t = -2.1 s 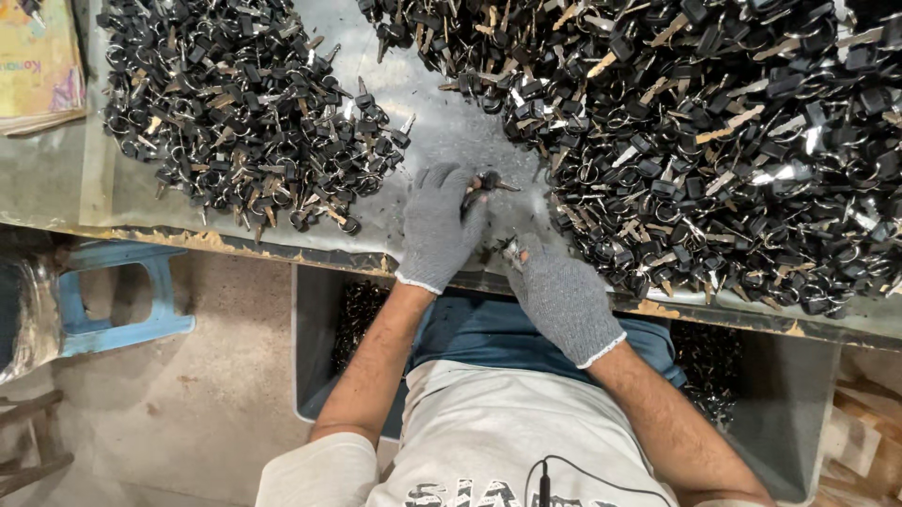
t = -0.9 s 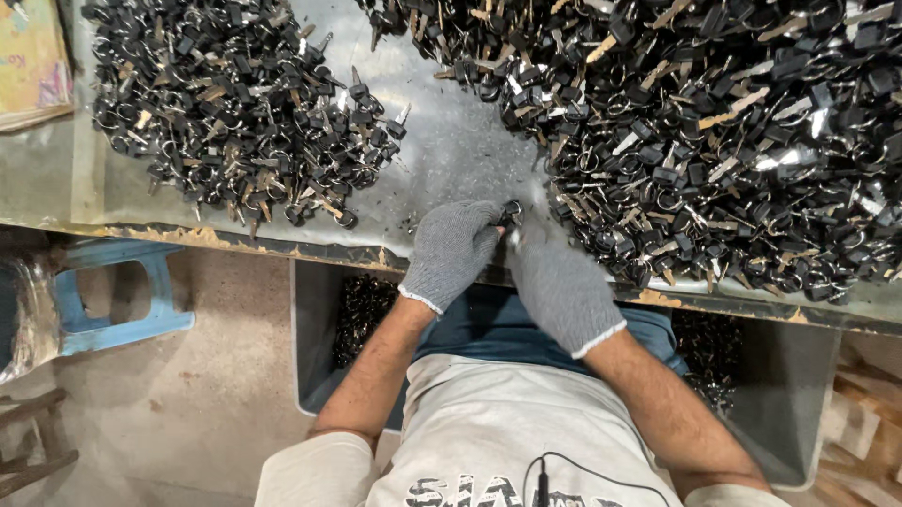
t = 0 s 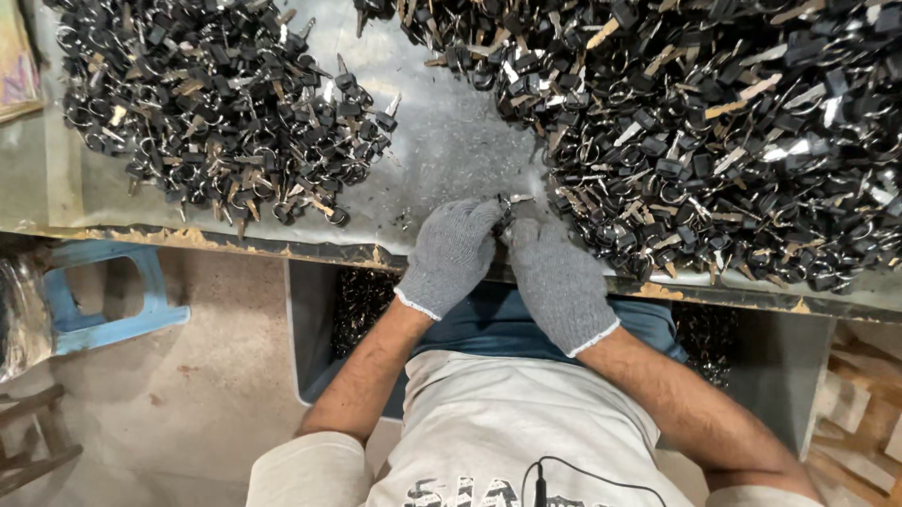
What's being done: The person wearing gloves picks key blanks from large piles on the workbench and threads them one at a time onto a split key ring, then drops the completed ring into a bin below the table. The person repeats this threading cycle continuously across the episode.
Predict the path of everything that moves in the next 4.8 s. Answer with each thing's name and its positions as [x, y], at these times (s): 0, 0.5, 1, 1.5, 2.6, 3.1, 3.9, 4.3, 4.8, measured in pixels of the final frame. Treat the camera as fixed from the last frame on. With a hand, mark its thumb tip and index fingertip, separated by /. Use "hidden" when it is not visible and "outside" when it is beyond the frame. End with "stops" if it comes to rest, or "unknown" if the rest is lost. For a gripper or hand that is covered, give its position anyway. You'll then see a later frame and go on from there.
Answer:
small metal hand cutter: [507, 232] [516, 234] [508, 240] [503, 258] [523, 243] [517, 234] [515, 236] [523, 236] [512, 223]
black-headed keys on a ring: [507, 207] [508, 206] [512, 220] [497, 221] [511, 225] [508, 227] hidden hidden hidden
black-headed keys on a ring: hidden hidden hidden hidden hidden hidden [508, 130] [511, 189] [511, 197]
left hand: [485, 237]/[496, 208] [484, 238]/[489, 210] [484, 243]/[495, 223] [466, 228]/[471, 177] [483, 241]/[483, 223] [494, 243]/[481, 244] [507, 143]/[503, 125] [498, 223]/[495, 195] [496, 229]/[499, 210]
right hand: [525, 244]/[531, 225] [510, 245]/[524, 224] [523, 254]/[532, 246] [507, 279]/[520, 244] [526, 262]/[537, 238] [527, 245]/[539, 237] [516, 255]/[532, 227] [518, 254]/[535, 217] [526, 235]/[532, 202]

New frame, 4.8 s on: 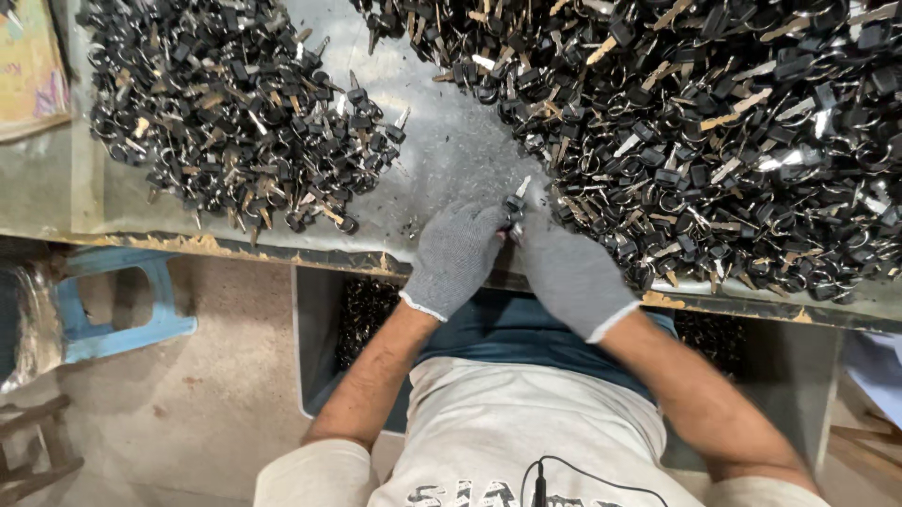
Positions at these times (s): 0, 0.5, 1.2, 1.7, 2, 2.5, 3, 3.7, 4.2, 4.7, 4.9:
small metal hand cutter: [516, 232] [522, 238] [520, 237] [522, 245] [505, 266] [517, 233] [525, 251] [538, 225] [515, 254] [525, 242] [522, 246]
black-headed keys on a ring: [514, 207] [516, 211] [518, 211] [509, 225] [516, 214] [513, 219] [508, 228] [511, 227] [514, 236] [510, 221] [468, 208]
left hand: [500, 238]/[503, 220] [500, 239]/[504, 221] [491, 245]/[489, 229] [498, 254]/[487, 253] [518, 218]/[512, 201] [499, 237]/[498, 226] [494, 249]/[487, 235] [497, 254]/[490, 248] [495, 267]/[492, 258] [499, 263]/[494, 256] [460, 220]/[449, 212]
right hand: [529, 244]/[535, 212] [533, 247]/[544, 239] [522, 245]/[539, 223] [512, 265]/[524, 250] [506, 273]/[517, 258] [529, 244]/[542, 235] [537, 268]/[545, 256] [527, 246]/[546, 236] [522, 264]/[531, 258] [520, 262]/[537, 249] [527, 264]/[543, 251]

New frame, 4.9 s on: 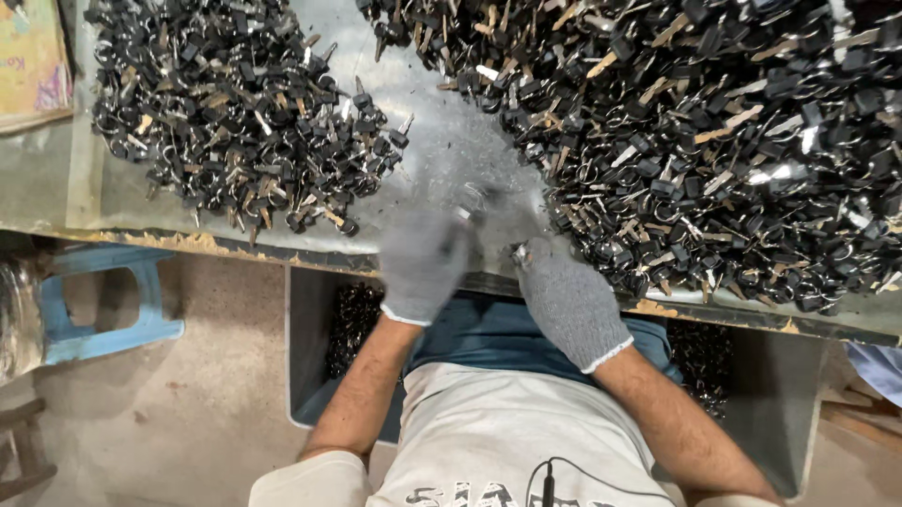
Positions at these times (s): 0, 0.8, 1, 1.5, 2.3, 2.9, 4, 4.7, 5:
small metal hand cutter: [520, 253] [520, 254] [521, 256] [520, 252] [517, 236] hidden [511, 253] [514, 266] [516, 273]
black-headed keys on a ring: hidden [521, 192] [506, 217] [494, 229] [492, 224] [499, 226] [513, 230] [519, 238] [536, 226]
left hand: [460, 226]/[450, 217] [541, 204]/[522, 182] [496, 224]/[507, 205] [493, 248]/[480, 207] [489, 248]/[493, 234] [488, 254]/[496, 218] [493, 257]/[489, 256] [501, 254]/[497, 249] [498, 247]/[525, 217]
right hand: [524, 271]/[540, 259] [517, 275]/[535, 248] [518, 277]/[535, 248] [517, 273]/[535, 253] [511, 256]/[528, 236] [525, 261]/[527, 235] [533, 270]/[535, 260] [537, 261]/[546, 240] [522, 289]/[533, 264]

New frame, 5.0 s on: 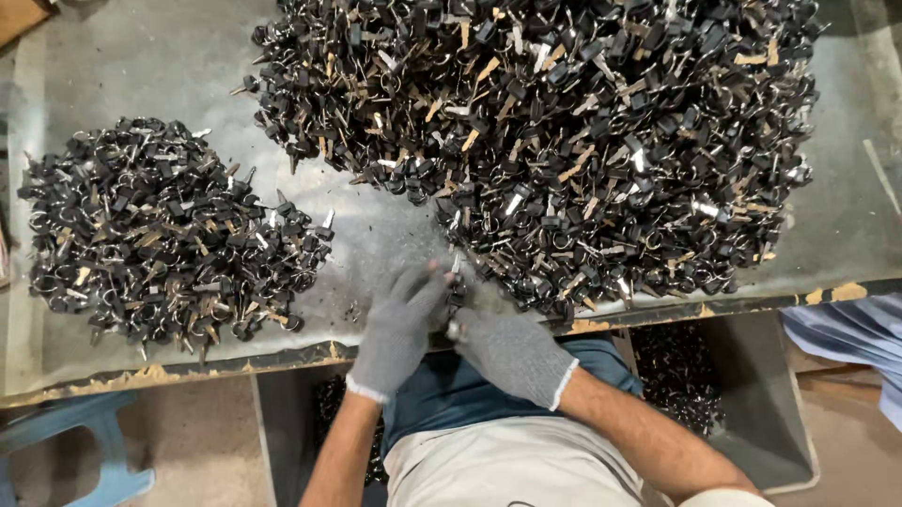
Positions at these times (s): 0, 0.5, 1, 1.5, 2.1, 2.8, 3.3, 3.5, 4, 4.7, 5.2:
small metal hand cutter: [452, 331] [459, 300] [444, 297] [445, 295] [452, 279] [442, 304] [445, 306] [458, 310] [452, 297] [444, 301] [456, 298]
black-headed keys on a ring: [455, 284] [433, 282] [429, 285] [429, 285] [433, 280] [429, 282] [432, 284] [429, 293] [436, 293] hidden hidden
left hand: [428, 312]/[443, 279] [444, 297]/[429, 271] [424, 305]/[417, 289] [424, 307]/[420, 291] [427, 304]/[421, 293] [423, 312]/[415, 283] [426, 316]/[421, 302] [428, 320]/[420, 308] [432, 319]/[428, 312] [422, 218]/[431, 201] [430, 301]/[420, 282]
right hand: [462, 344]/[466, 319] [470, 312]/[474, 295] [444, 313]/[452, 283] [448, 313]/[458, 295] [451, 300]/[456, 271] [459, 318]/[462, 297] [454, 309]/[462, 285] [469, 326]/[477, 313] [458, 313]/[469, 296] stops

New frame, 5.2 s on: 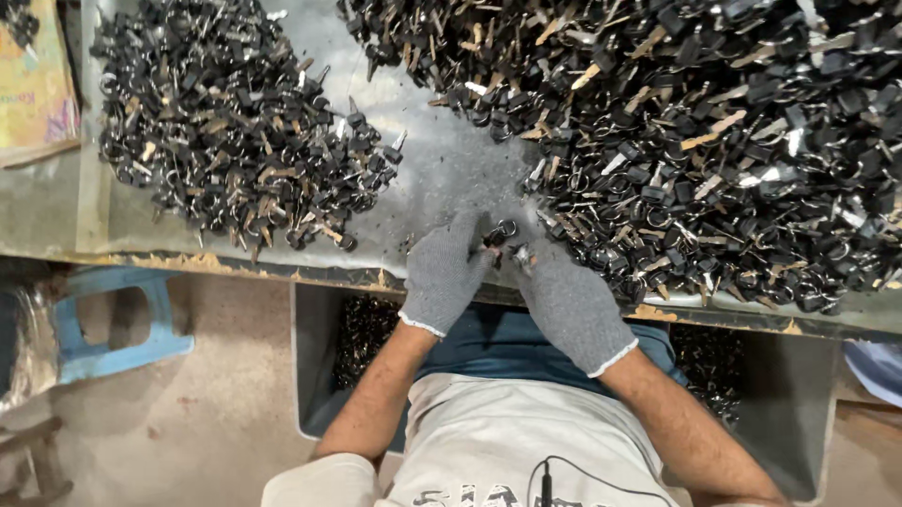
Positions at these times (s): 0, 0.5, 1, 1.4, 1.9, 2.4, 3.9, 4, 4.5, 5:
right hand: [519, 273]/[532, 249] [529, 261]/[534, 249] [520, 253]/[528, 230] [518, 261]/[526, 254] [517, 270]/[528, 264] [511, 270]/[531, 203] [523, 278]/[532, 256] [520, 275]/[529, 260] [520, 267]/[527, 252] [516, 270]/[531, 238]

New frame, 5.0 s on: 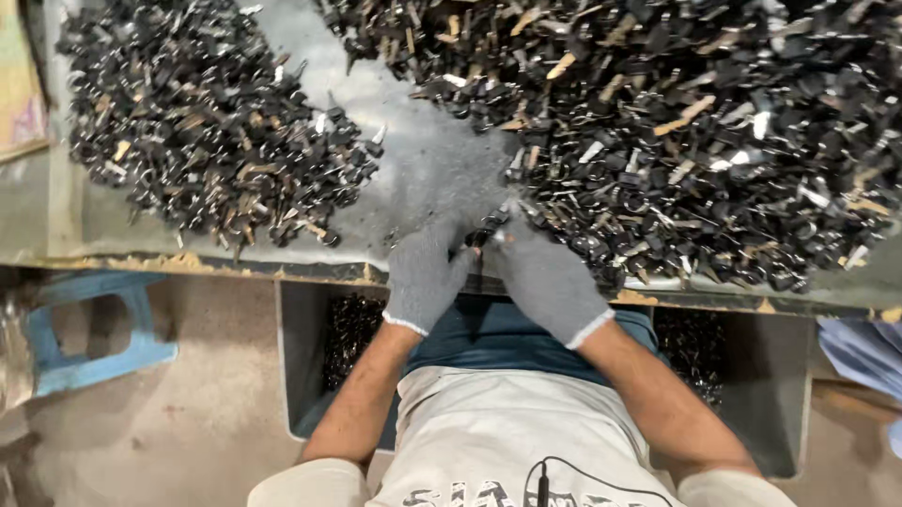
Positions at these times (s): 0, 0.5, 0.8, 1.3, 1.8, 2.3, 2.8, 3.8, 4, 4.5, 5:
small metal hand cutter: [498, 237] [488, 238] [493, 255] [498, 241] [499, 249] [495, 241] [485, 238] [491, 243] [485, 246] [495, 237] [484, 250]
black-headed keys on a ring: [486, 230] [491, 221] [487, 223] [410, 208] hidden hidden hidden hidden hidden hidden hidden
black-headed keys on a ring: hidden hidden hidden hidden [500, 189] [494, 227] [483, 224] [485, 222] [493, 225] [484, 226] [486, 236]
left hand: [471, 249]/[462, 223] [467, 247]/[472, 232] [469, 248]/[468, 231] [408, 196]/[408, 186] [488, 192]/[493, 181] [486, 239]/[488, 210] [465, 241]/[470, 222] [465, 246]/[469, 218] [464, 244]/[476, 216] [466, 248]/[465, 222] [463, 252]/[469, 232]
right hand: [499, 261]/[513, 230] [507, 255]/[512, 244] [507, 265]/[506, 222] [494, 254]/[504, 241] [498, 264]/[516, 211] [493, 267]/[503, 235] [502, 245]/[511, 245] [497, 253]/[505, 232] [496, 257]/[507, 252] [490, 252]/[503, 242] [495, 262]/[503, 256]

